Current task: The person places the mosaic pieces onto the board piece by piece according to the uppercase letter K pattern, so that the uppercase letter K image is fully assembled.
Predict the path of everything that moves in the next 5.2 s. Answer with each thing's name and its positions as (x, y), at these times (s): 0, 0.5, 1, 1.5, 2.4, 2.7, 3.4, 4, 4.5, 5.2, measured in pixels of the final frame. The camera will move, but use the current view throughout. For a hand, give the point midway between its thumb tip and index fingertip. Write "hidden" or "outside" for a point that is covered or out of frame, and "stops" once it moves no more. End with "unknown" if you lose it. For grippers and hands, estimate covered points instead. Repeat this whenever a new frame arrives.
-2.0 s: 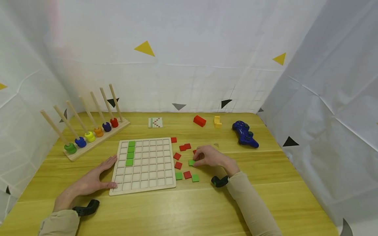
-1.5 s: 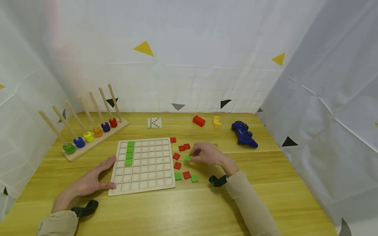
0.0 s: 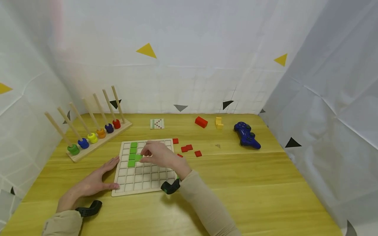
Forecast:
green square mosaic tile: (138, 158) (134, 166) (131, 171) stops
green square mosaic tile: (197, 179) (197, 179) (197, 179) (197, 179) (197, 179) (197, 179) (197, 179) (198, 172) (197, 167) (197, 166)
right hand: (144, 160) (139, 168) (137, 172) (136, 173) (141, 167) (163, 164) (197, 172) (202, 174) (202, 168) (202, 167)

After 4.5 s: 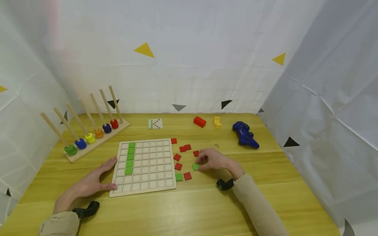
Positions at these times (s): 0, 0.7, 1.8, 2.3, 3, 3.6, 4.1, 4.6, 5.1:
green square mosaic tile: (196, 167) (195, 166) (176, 162) (150, 165) (135, 170) (129, 180) (128, 179) stops
right hand: (200, 167) (200, 167) (182, 163) (156, 166) (139, 171) (135, 180) stops

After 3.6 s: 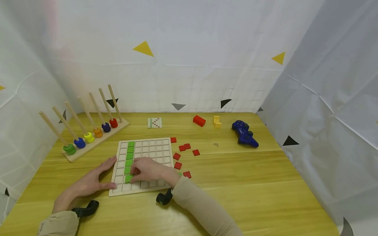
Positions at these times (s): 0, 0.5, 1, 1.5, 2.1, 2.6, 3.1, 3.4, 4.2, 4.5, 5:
right hand: (134, 179) (135, 179) (134, 180) (133, 180) (133, 180) (147, 174) (177, 164) (185, 166) (182, 174) (185, 171) (187, 170)

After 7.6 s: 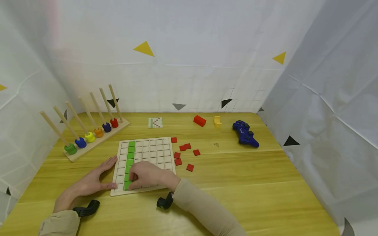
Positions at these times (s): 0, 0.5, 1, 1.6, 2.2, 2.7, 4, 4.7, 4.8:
right hand: (133, 186) (134, 188) (133, 188) (132, 188) (134, 181) (176, 149) (200, 153) (198, 154) (196, 153)

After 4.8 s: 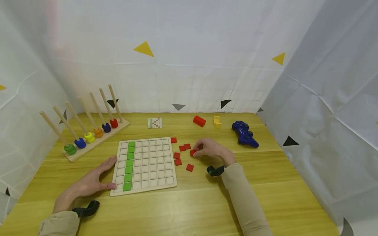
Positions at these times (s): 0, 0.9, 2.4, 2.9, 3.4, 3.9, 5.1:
red square mosaic tile: (193, 152) (160, 142) stops
right hand: (196, 153) (164, 144) (162, 143) (179, 138) (189, 144) (190, 147) (189, 144)

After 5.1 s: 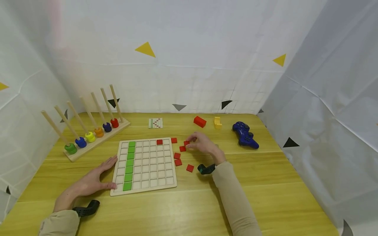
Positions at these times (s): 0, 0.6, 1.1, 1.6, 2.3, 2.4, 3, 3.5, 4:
red square mosaic tile: (187, 143) (161, 145) (153, 148) stops
right hand: (190, 145) (163, 147) (156, 149) (156, 150) (155, 147) (157, 144) (178, 137) (178, 143) (179, 146)

